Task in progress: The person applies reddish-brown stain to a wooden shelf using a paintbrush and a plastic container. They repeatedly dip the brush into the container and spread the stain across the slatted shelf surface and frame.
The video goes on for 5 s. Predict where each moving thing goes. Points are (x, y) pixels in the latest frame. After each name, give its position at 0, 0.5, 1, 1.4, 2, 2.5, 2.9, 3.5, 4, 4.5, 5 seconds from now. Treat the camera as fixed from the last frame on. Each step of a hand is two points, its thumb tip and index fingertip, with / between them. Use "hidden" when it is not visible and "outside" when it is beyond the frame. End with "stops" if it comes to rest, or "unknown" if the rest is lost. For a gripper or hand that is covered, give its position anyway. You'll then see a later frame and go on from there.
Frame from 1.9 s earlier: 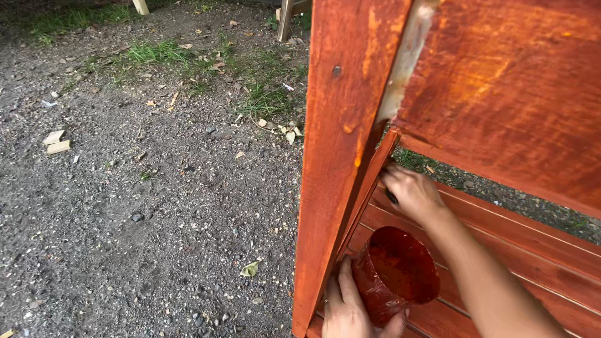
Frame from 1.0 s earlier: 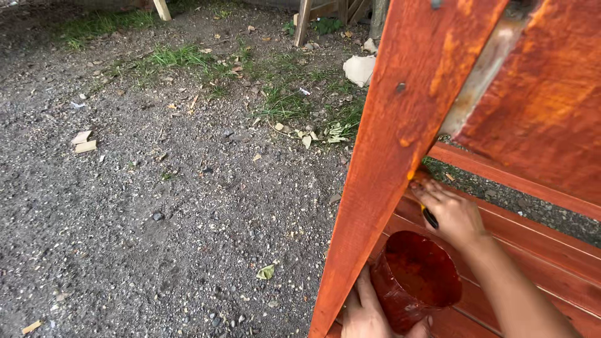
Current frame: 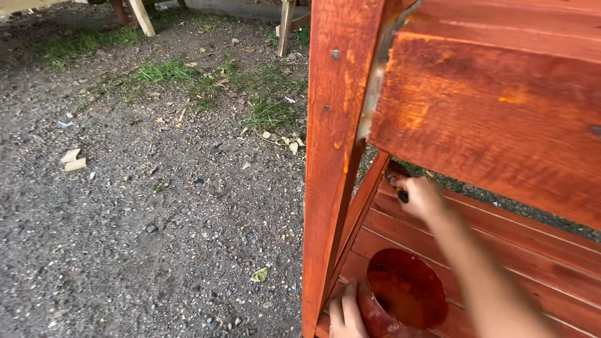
red-stained plastic container: (402, 295) outside outside outside outside outside outside outside outside outside outside
paintbrush with yellow and black handle: (398, 183) (362, 265) (350, 278) (342, 276) (371, 266) outside outside outside outside hidden hidden
left hand: (378, 307)/(352, 278) outside outside outside outside outside outside outside outside outside outside
right hand: (398, 195)/(390, 180) (377, 258)/(370, 258) (358, 262)/(350, 269) (337, 270)/(334, 267) (363, 278)/(360, 267) outside outside outside outside unknown

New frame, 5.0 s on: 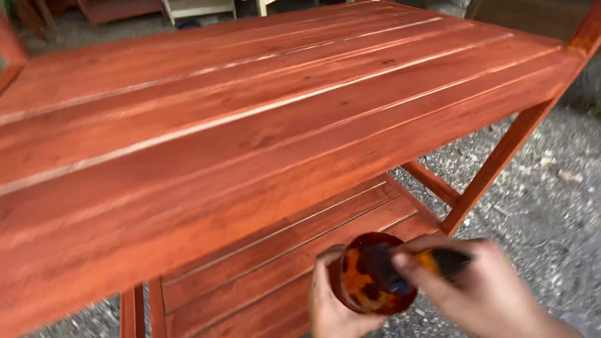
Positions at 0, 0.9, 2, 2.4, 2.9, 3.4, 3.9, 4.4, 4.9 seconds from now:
red-stained plastic container: (373, 275) outside hidden hidden hidden outside outside outside outside
paintbrush with yellow and black handle: (418, 264) outside hidden hidden hidden hidden outside outside outside
left hand: (388, 298)/(350, 250) outside unknown
right hand: (399, 266)/(402, 257) outside unknown

